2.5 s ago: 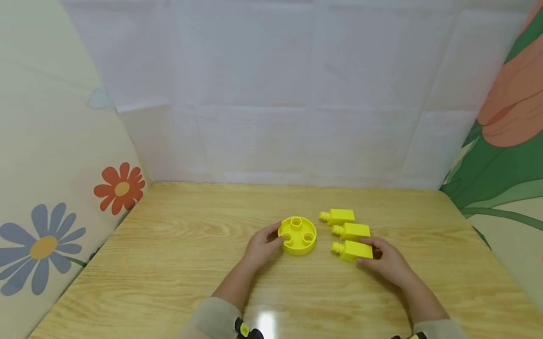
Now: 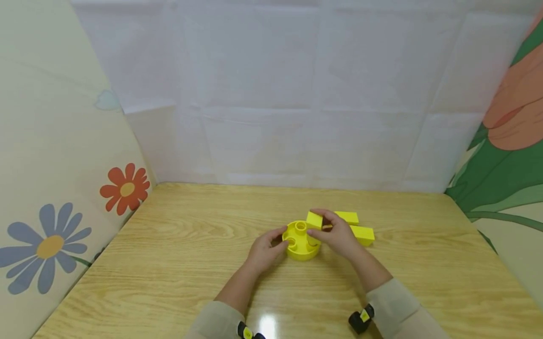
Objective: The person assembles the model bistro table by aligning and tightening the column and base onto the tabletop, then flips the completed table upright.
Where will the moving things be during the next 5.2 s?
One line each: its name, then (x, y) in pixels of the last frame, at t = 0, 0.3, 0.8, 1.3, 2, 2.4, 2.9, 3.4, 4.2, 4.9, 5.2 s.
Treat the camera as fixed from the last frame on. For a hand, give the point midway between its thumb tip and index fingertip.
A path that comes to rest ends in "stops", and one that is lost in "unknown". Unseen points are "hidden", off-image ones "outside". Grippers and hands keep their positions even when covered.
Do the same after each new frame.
right hand: (292, 219) (290, 221) (290, 221) (290, 217) (288, 218) (291, 218) (298, 218) (303, 216) (308, 224) (307, 228) (302, 229)

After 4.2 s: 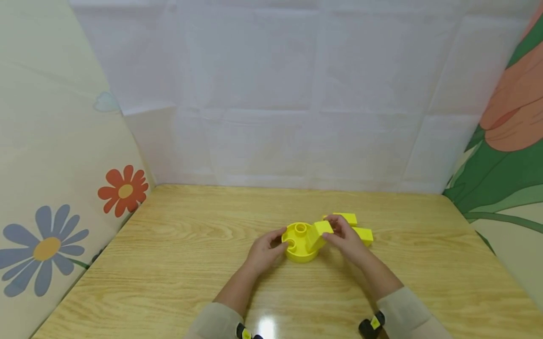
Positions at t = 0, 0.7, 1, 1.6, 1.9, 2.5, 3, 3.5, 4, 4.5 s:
right hand: (306, 225) (306, 229) (300, 231) (302, 231) (298, 232) (288, 228) (291, 226) (288, 223) (291, 223) (295, 220)

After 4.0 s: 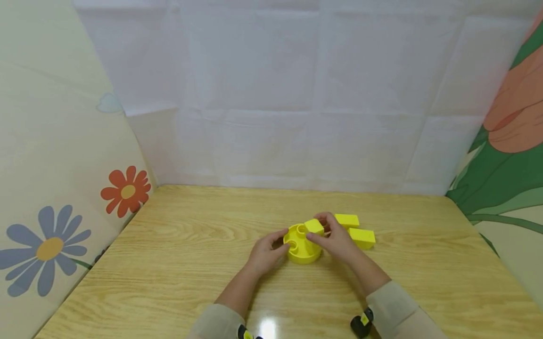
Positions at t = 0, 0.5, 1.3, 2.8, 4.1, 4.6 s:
left hand: (272, 235) (272, 235) (272, 235) (272, 235) (267, 230) (293, 232)
right hand: (293, 224) (297, 221) (302, 225) (301, 231) (298, 232) (347, 222)

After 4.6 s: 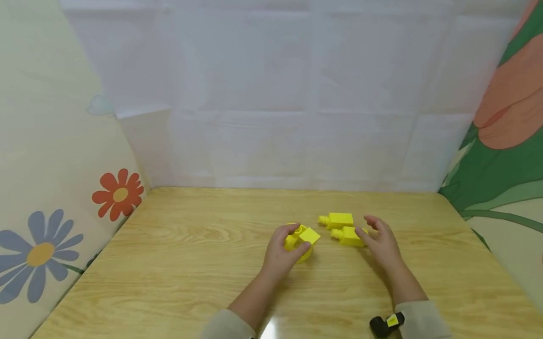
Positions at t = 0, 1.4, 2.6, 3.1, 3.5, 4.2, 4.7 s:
yellow square leg with threaded tip: (307, 239) (285, 241) (274, 236) stops
yellow square leg with threaded tip: (350, 236) (337, 228) (310, 227) (303, 230) (298, 232) stops
left hand: (287, 232) (267, 233) (257, 231) stops
right hand: (341, 220) (324, 226) (293, 218) (281, 223) (275, 225) (275, 221) (280, 219)

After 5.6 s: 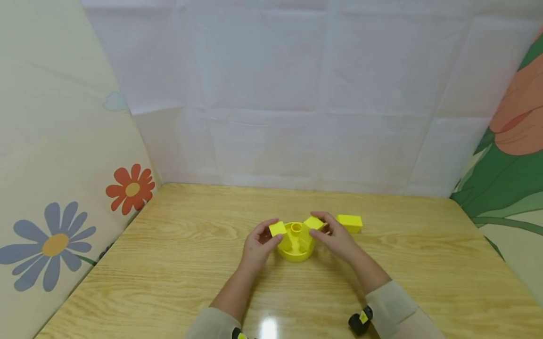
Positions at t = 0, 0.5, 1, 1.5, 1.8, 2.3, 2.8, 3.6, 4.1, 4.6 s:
right hand: (293, 220) (299, 224) (302, 230) (296, 232) (293, 233) (295, 233) (285, 229) (286, 227) stops

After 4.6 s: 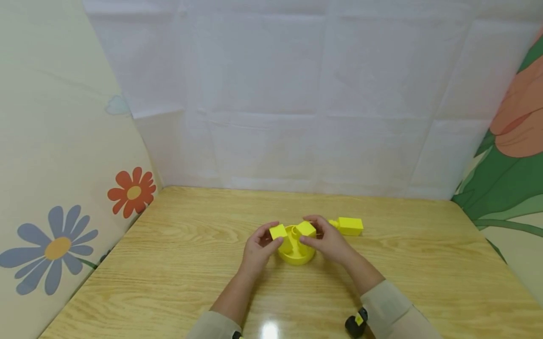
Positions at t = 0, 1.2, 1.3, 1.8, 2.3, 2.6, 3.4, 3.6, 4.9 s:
yellow square leg with threaded tip: (281, 237) (281, 237) (281, 237) (281, 237) (281, 237) (280, 237) (279, 230) (279, 231) (280, 224)
yellow square leg with threaded tip: (305, 235) (310, 237) (311, 237) (311, 239) (310, 241) (310, 241) (305, 242) (305, 242) (296, 245)
left hand: (264, 229) (264, 228) (264, 228) (263, 228) (263, 229) (263, 228) (257, 219) (255, 219) (279, 240)
right hand: (284, 226) (294, 226) (296, 226) (298, 233) (290, 234) (290, 234) (288, 233) (303, 224) (332, 225)

